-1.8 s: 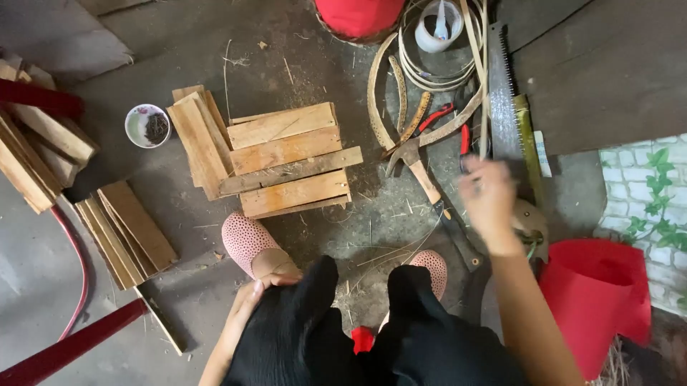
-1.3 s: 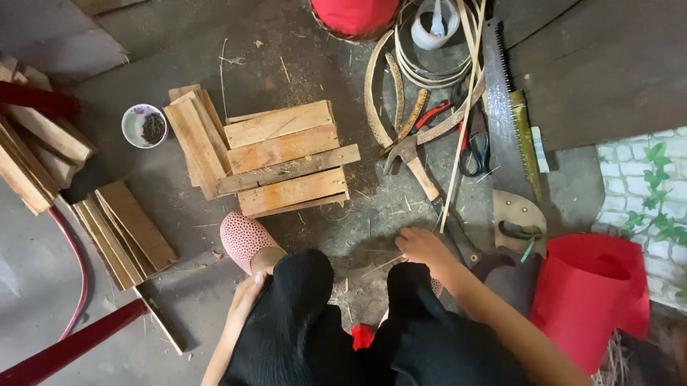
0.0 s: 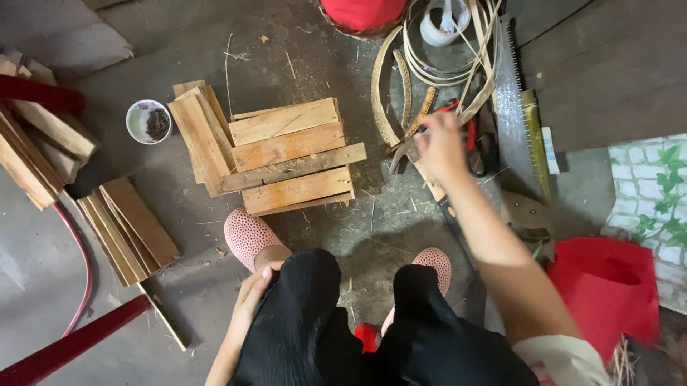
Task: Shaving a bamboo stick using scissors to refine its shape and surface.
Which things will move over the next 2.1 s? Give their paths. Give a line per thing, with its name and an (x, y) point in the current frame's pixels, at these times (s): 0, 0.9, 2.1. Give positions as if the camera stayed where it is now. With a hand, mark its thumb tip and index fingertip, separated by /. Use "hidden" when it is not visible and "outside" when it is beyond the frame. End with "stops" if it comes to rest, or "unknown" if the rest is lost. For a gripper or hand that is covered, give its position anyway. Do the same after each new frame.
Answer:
short curved patterned strip: (406, 88) (325, 197) (412, 93)
left hand: (267, 273)/(291, 270) (331, 202)/(329, 206) (306, 242)/(308, 230)
right hand: (421, 136)/(420, 119) (349, 237)/(351, 237) (480, 227)/(482, 219)

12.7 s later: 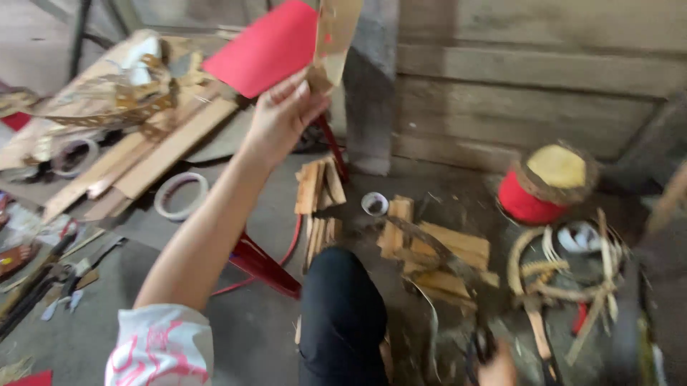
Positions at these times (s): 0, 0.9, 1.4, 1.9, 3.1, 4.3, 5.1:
large black-handled scissors: hidden (543, 351) (551, 349) (542, 353) (535, 356) (530, 346) (522, 331)
short perforated leather strip: (335, 38) (534, 342) (527, 338) (525, 343) (526, 343) (509, 345) (498, 336)
bunch of long leather scraps: (435, 252) (435, 252) (435, 252) (425, 255) (418, 208) (456, 108) (448, 174)
left hand: (303, 87)/(313, 70) (488, 377)/(499, 363) (432, 307)/(413, 285) (420, 303)/(412, 301) (424, 235)/(412, 222) (442, 118)/(441, 92) (430, 187)/(441, 178)

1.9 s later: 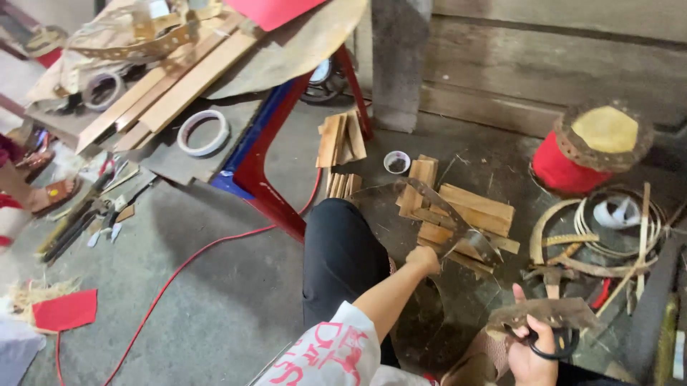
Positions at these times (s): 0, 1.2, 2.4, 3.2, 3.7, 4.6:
large black-handled scissors: (558, 327) (549, 328) (545, 319) (539, 304) (535, 296) (544, 287)
short perforated leather strip: (540, 315) (542, 315) (522, 315) (511, 306) (506, 301) (525, 282)
bunch of long leather scraps: (445, 220) (444, 168) (503, 55) (482, 140) stops
left hand: (434, 267)/(426, 264) (447, 197)/(435, 183) (485, 63)/(488, 32) (460, 151)/(474, 142) (457, 171)/(444, 153) (507, 299)/(492, 262)
right hand: (530, 322)/(541, 292) (530, 313)/(522, 285) (512, 318)/(503, 297) unknown

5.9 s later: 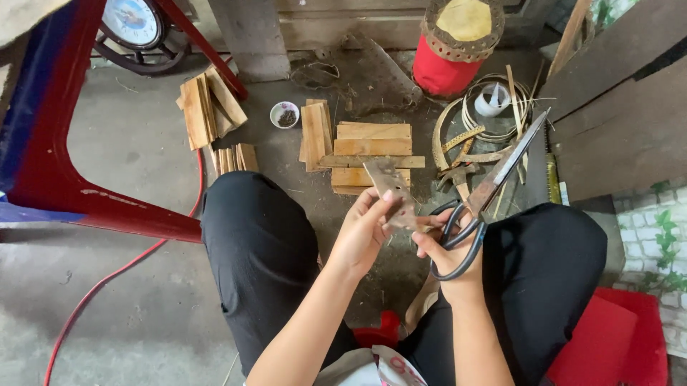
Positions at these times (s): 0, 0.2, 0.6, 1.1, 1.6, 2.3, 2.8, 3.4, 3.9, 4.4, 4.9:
large black-handled scissors: (483, 198) (486, 203) (476, 211) (473, 213) (477, 212) (510, 214) (553, 221) (554, 228) (498, 212) (487, 211) (508, 203)
short perforated leather strip: (395, 196) (400, 196) (392, 170) (403, 188) (408, 186) (441, 200) (442, 233) (431, 224) (399, 221) (423, 238) (408, 212)
left hand: (390, 195)/(389, 192) (401, 208)/(396, 192) (408, 214)/(402, 184) (409, 221)/(400, 189) (411, 230)/(401, 195) (424, 249)/(424, 221) (396, 253)/(407, 245) (366, 213)/(376, 208) (354, 198)/(355, 179) (385, 228)/(405, 220) (391, 218)/(394, 217)
right hand: (415, 235)/(442, 223) (419, 231)/(443, 224) (422, 230)/(440, 234) (418, 238)/(435, 237) (440, 231)/(448, 233) (441, 233)/(467, 230) (478, 225)/(504, 229) (474, 221)/(501, 229) (443, 231)/(466, 232) (445, 236)/(459, 236) (449, 227)/(470, 226)

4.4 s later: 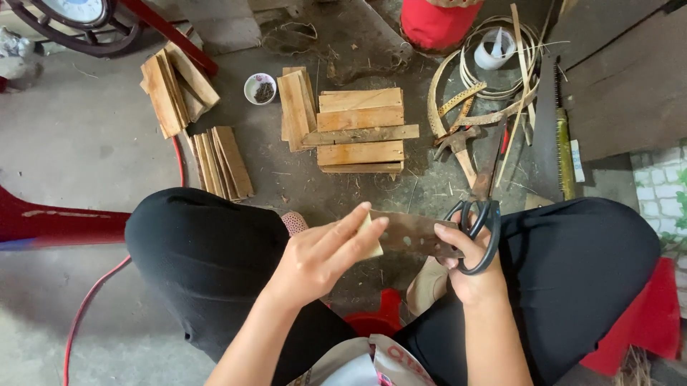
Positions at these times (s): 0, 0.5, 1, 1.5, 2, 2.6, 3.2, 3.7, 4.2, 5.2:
large black-handled scissors: (483, 193) (506, 183) (491, 189) (411, 212) (403, 213) (409, 211) stops
short perforated leather strip: (410, 233) (394, 200) (358, 147) (355, 112) (380, 127) (395, 142) stops
left hand: (362, 230)/(385, 219) (375, 211)/(381, 206) (348, 160)/(348, 166) (350, 134)/(348, 137) (368, 150)/(362, 149) (381, 161)/(375, 154) (381, 165)/(375, 157) (381, 168)/(369, 152) (383, 168)/(376, 164) (380, 165)/(369, 148)
right hand: (437, 224)/(453, 222) (440, 215)/(464, 212) (479, 225)/(451, 222) (402, 244)/(402, 238) (400, 250)/(394, 240) (405, 249)/(395, 243) (406, 249)/(395, 242) (407, 253)/(393, 241) (409, 253)/(392, 239) (412, 249)/(391, 232)

